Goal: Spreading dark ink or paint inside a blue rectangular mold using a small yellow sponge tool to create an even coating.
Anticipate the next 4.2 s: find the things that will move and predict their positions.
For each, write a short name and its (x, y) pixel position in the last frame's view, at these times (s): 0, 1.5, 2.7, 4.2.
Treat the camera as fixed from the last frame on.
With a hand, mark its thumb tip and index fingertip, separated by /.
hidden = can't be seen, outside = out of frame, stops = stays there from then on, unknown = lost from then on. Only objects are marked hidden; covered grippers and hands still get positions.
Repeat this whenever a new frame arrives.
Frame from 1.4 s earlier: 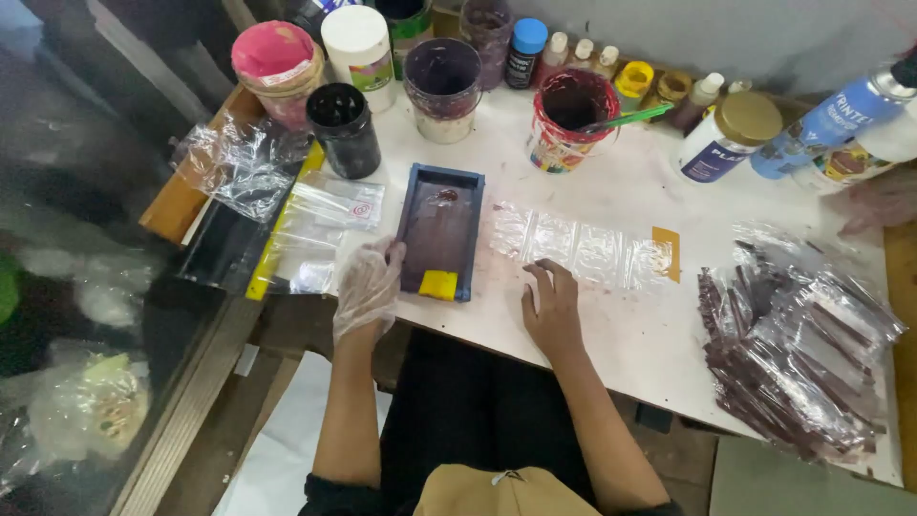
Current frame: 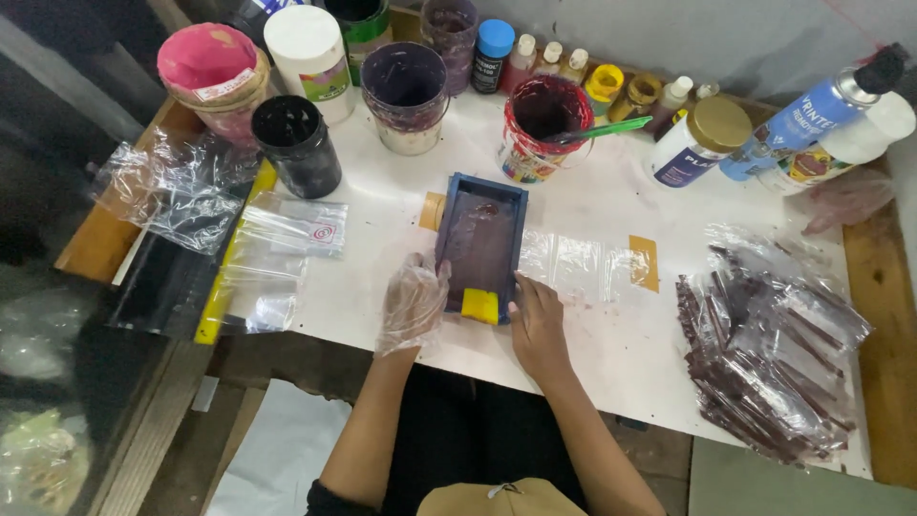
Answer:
small yellow sponge tool: (480, 305) (492, 212) (494, 221) (472, 269)
left hand: (451, 287)/(443, 274) (461, 302)/(442, 243) (463, 306)/(440, 241) (461, 313)/(441, 239)
right hand: (512, 303)/(513, 277) (498, 221)/(500, 215) (501, 222)/(504, 216) (487, 277)/(482, 273)

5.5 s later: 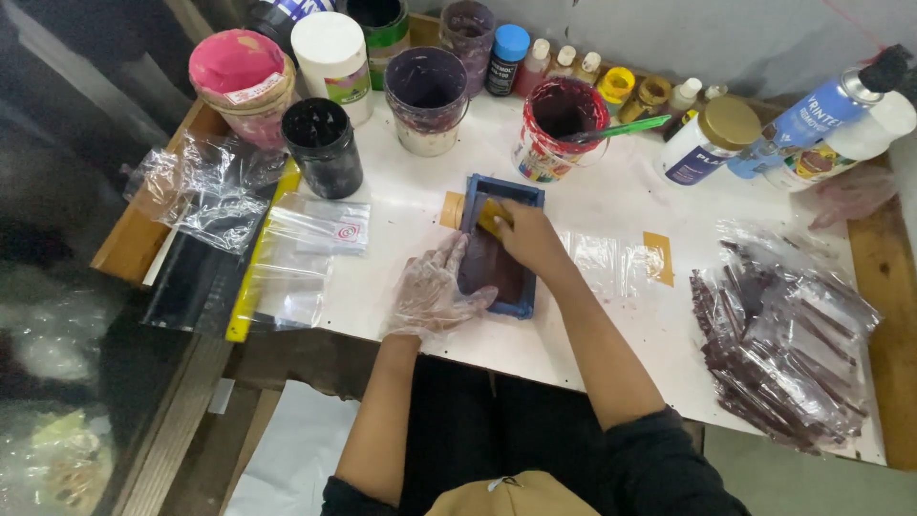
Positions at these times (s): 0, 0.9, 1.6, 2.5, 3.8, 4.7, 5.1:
small yellow sponge tool: (491, 216) (501, 238) (498, 269) (502, 241) (501, 267) (496, 217) (500, 252)
right hand: (500, 219)/(497, 203) (515, 253)/(506, 243) (511, 283)/(501, 274) (515, 247)/(504, 246) (514, 279)/(505, 275) (506, 223)/(502, 223) (512, 255)/(505, 253)

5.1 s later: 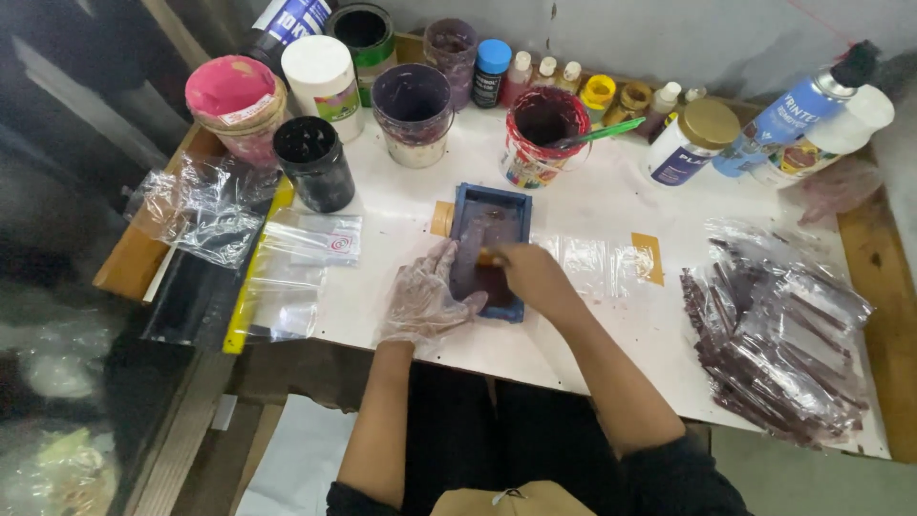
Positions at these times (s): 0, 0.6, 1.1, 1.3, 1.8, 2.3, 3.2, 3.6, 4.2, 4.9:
small yellow sponge tool: (487, 257) (486, 250) (495, 223) (487, 235) (493, 251) (491, 262) (489, 266) (484, 288) (489, 275) (498, 243)
right hand: (499, 259)/(492, 258) (503, 263)/(496, 259) (508, 227)/(499, 225) (500, 245)/(493, 242) (508, 259)/(501, 258) (502, 267)/(495, 268) (502, 274)/(499, 280) (496, 296)/(491, 297) (508, 287)/(489, 271) (506, 245)/(496, 249)

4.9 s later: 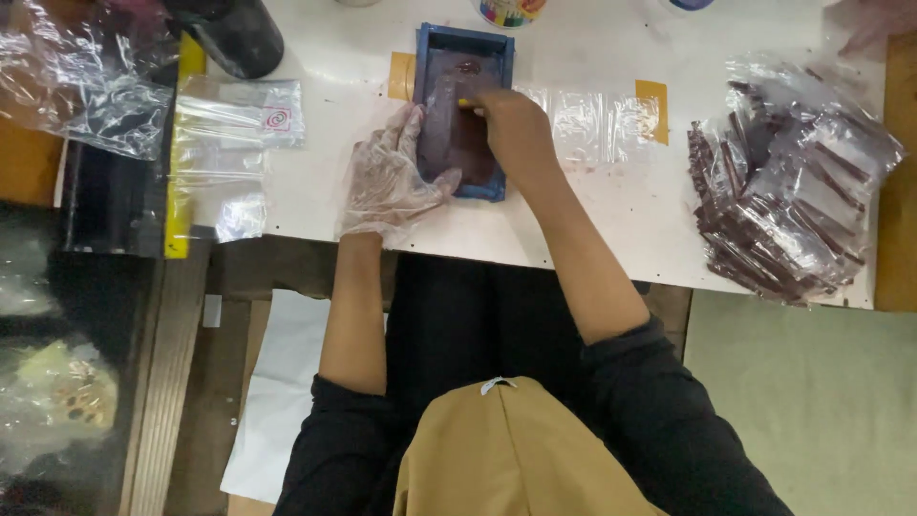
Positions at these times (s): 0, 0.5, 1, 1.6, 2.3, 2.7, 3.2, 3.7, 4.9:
small yellow sponge tool: (467, 103) (460, 108) (460, 150) (449, 141) (458, 108) (450, 156) (453, 121) (460, 181) (386, 241)
left hand: (442, 185)/(418, 107) (448, 187)/(418, 109) (447, 187)/(419, 109) (447, 184)/(419, 108) (448, 185)/(418, 110) (449, 184)/(419, 109) (447, 185)/(417, 108) (428, 155)/(407, 99) (421, 133)/(401, 124)
right hand: (476, 104)/(466, 111) (475, 117)/(470, 119) (480, 157)/(471, 159) (469, 151)/(459, 149) (474, 118)/(469, 122) (468, 167)/(457, 164) (465, 137)/(460, 135) (461, 193)/(459, 173) (528, 161)/(528, 127)

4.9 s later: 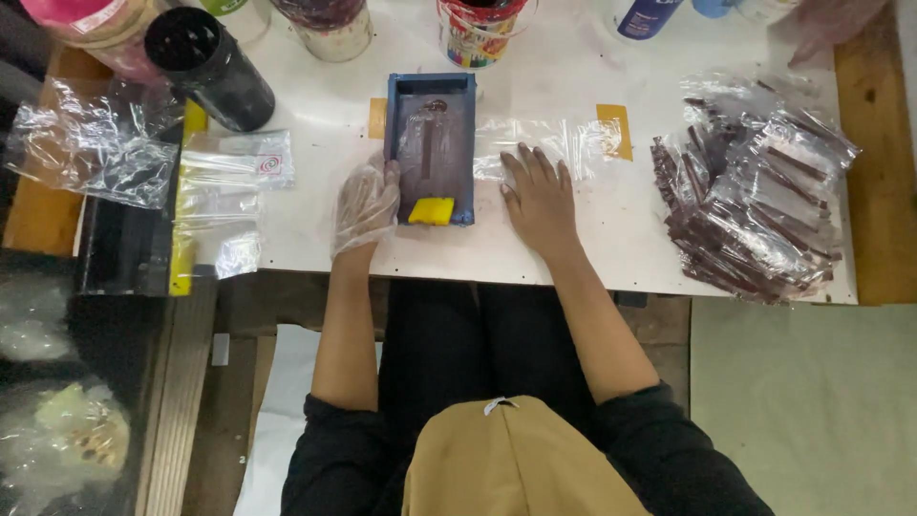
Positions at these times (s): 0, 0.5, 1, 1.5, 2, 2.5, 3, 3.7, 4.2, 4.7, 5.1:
blue rectangular screen frame: (431, 149) (369, 146) (348, 184) (349, 187) (357, 187) (406, 175) (460, 153) stops
small yellow sponge tool: (431, 211) (431, 211) (431, 211) (431, 211) (431, 211) (431, 211) (431, 211) (431, 211) (431, 211) (431, 211) (474, 222)
left hand: (402, 168)/(386, 161) (342, 179)/(342, 180) (324, 223)/(324, 229) (324, 226)/(325, 245) (335, 223)/(335, 232) (373, 223)/(368, 212) (439, 179)/(425, 188) (446, 179)/(427, 177) (444, 173)/(427, 190) (431, 173)/(412, 162) (444, 211)/(428, 162)
right hand: (503, 186)/(501, 156) (506, 190)/(503, 155) (450, 195)/(451, 155) (436, 185)/(449, 132) (445, 175)/(441, 151) (506, 159)/(511, 124) (493, 182)/(500, 136) (497, 180)/(506, 137) (495, 181)/(506, 136) (493, 181)/(499, 143) (476, 238)/(478, 189)

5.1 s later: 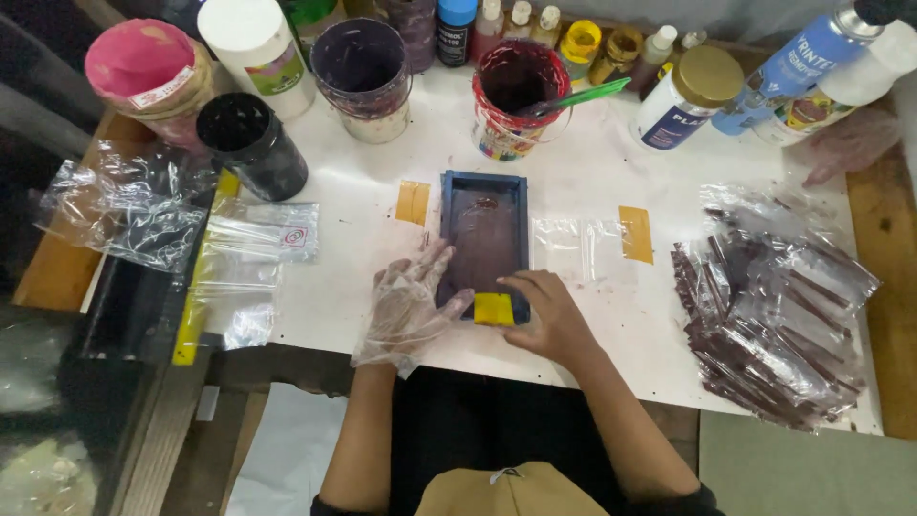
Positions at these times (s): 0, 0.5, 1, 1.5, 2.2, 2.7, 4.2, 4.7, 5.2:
small yellow sponge tool: (493, 308) (504, 232) (487, 198) (511, 208) (490, 211) (491, 233) (489, 251) (492, 274) (491, 256)
right hand: (495, 330)/(502, 282) (509, 247)/(509, 238) (488, 208)/(490, 205) (516, 210)/(518, 203) (498, 221)/(499, 217) (500, 242)/(493, 233) (505, 257)/(493, 255) (508, 278)/(497, 274) (504, 265)/(498, 264)

